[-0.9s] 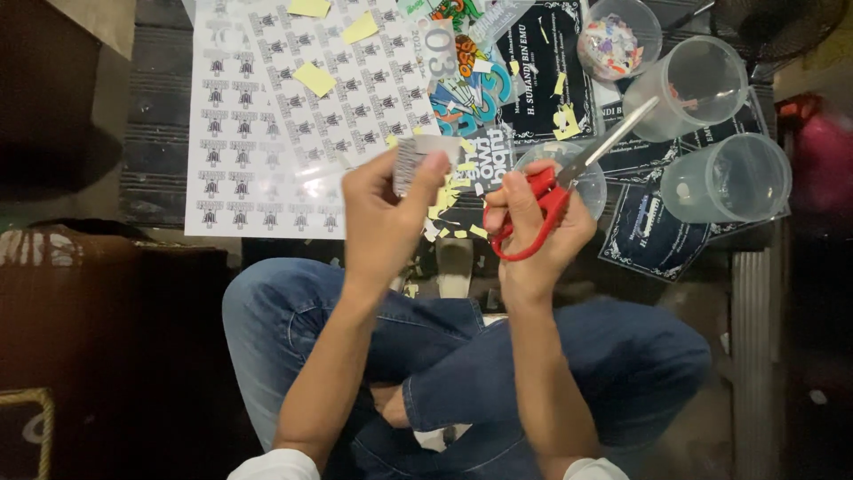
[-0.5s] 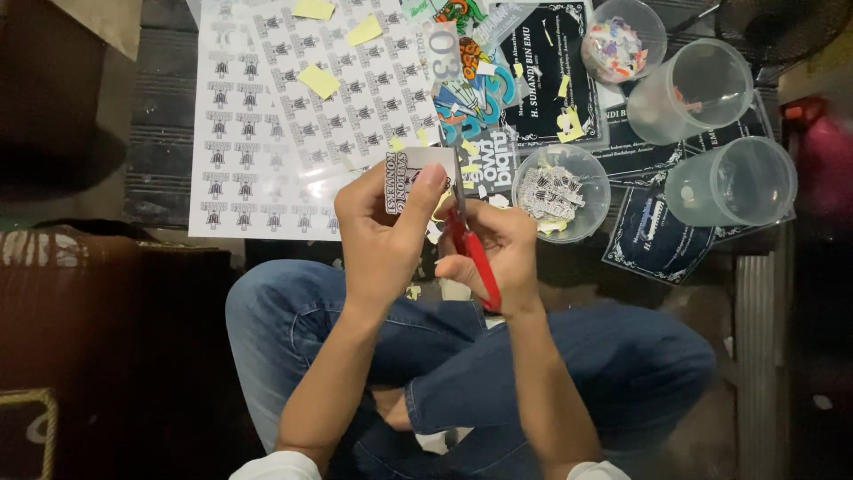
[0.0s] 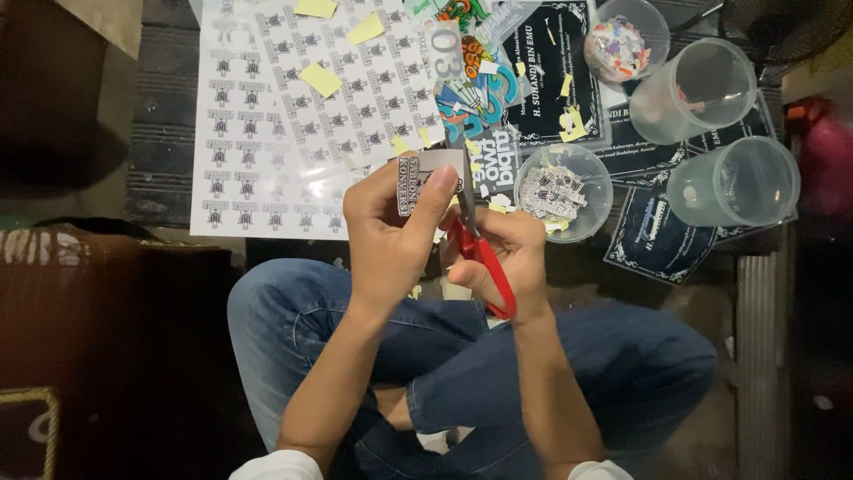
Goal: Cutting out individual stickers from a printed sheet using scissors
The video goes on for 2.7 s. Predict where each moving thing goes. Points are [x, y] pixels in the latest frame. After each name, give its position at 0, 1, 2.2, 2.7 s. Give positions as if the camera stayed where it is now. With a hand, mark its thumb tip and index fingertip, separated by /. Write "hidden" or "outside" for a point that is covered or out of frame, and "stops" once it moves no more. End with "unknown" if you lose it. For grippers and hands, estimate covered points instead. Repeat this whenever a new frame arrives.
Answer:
small black-and-white printed sticker: [428, 179] [439, 177] [428, 147] [429, 145]
left hand: [446, 171]/[440, 214] [458, 170]/[450, 216] [432, 153]/[440, 181] [429, 150]/[430, 187]
right hand: [439, 276]/[443, 240] [443, 245]/[457, 266] [447, 236]/[446, 239] [446, 230]/[453, 257]

